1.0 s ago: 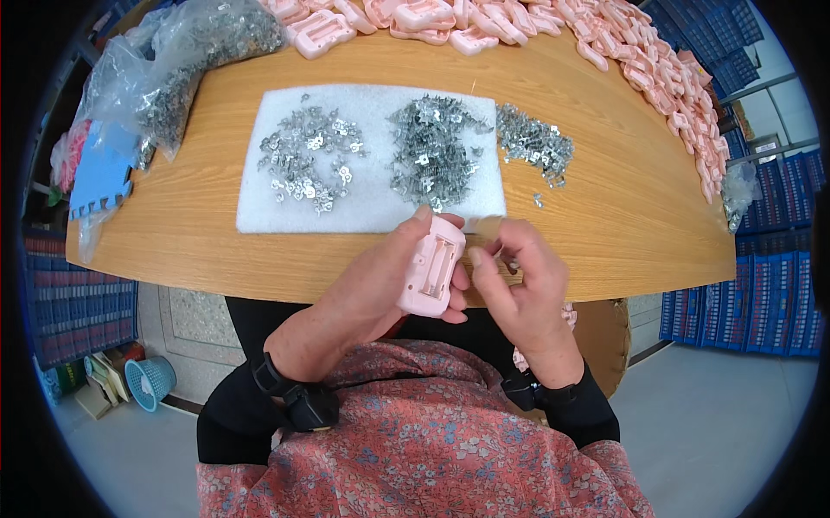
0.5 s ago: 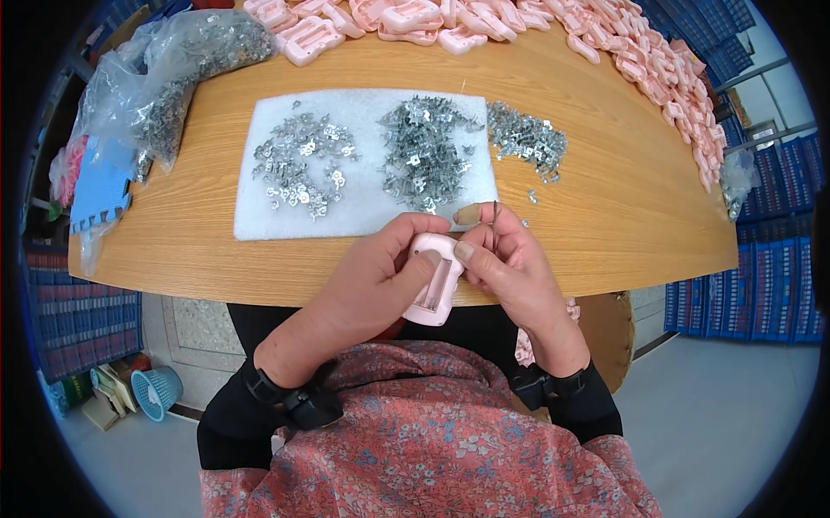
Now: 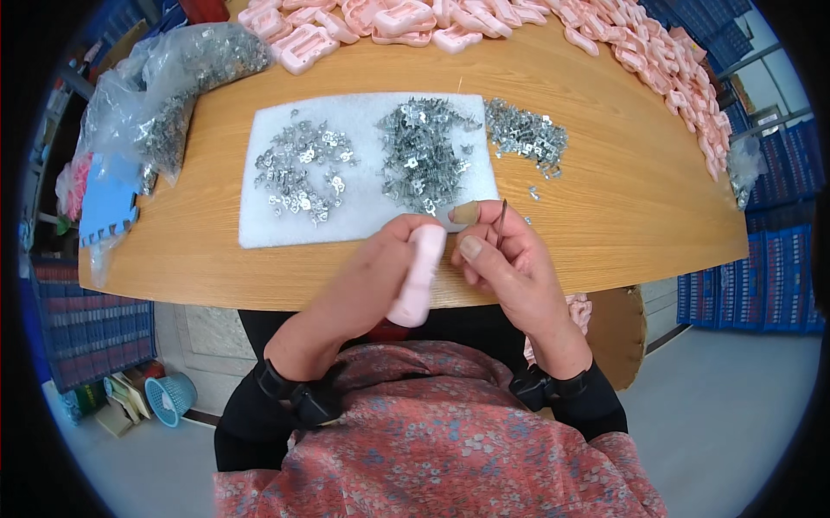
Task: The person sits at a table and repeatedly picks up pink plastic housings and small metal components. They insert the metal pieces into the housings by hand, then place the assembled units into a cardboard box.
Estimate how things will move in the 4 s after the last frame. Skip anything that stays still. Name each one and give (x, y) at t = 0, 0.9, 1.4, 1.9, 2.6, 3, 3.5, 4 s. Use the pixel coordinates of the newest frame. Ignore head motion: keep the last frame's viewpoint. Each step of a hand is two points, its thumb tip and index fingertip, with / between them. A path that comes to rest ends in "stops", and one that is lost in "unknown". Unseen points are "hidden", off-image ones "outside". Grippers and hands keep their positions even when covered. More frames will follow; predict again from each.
pink plastic battery housing: (418, 275) (380, 303) (313, 277) (336, 267) (355, 254) (404, 223) (433, 202) (446, 181)
thin metal pick tool: (501, 224) (525, 228) (463, 218) (468, 216) (502, 216) (501, 205) (519, 206) (527, 190)
small metal battery contact: hidden hidden hidden (434, 207) (476, 203) (470, 193) (480, 201) (485, 192)
left hand: (424, 245)/(441, 236) (397, 277)/(424, 257) (300, 253)/(331, 236) (341, 251)/(363, 222) (378, 244)/(393, 218) (434, 209)/(440, 188) (468, 213)/(462, 183) (466, 195)/(462, 160)
right hand: (462, 247)/(455, 218) (477, 247)/(478, 229) (441, 217)/(444, 198) (444, 217)/(443, 201) (480, 211)/(484, 196) (475, 202)/(483, 185) (490, 202)/(502, 186) (493, 193)/(504, 181)

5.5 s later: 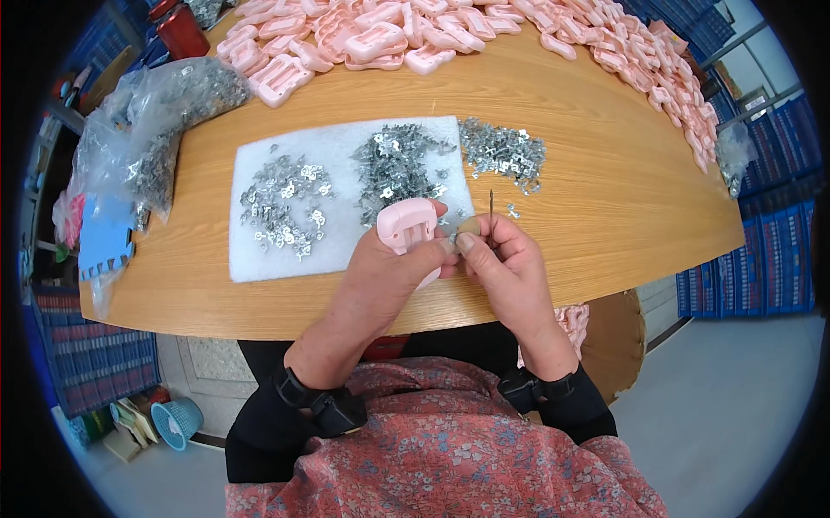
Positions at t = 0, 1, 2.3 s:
pink plastic battery housing: (411, 240) (423, 278) (430, 293)
thin metal pick tool: (492, 218) (443, 241) (475, 239)
left hand: (446, 244)/(442, 211) (403, 217)/(453, 255) (411, 230)/(463, 272)
right hand: (464, 238)/(459, 239) (446, 259)/(457, 246) (450, 252)/(455, 237)

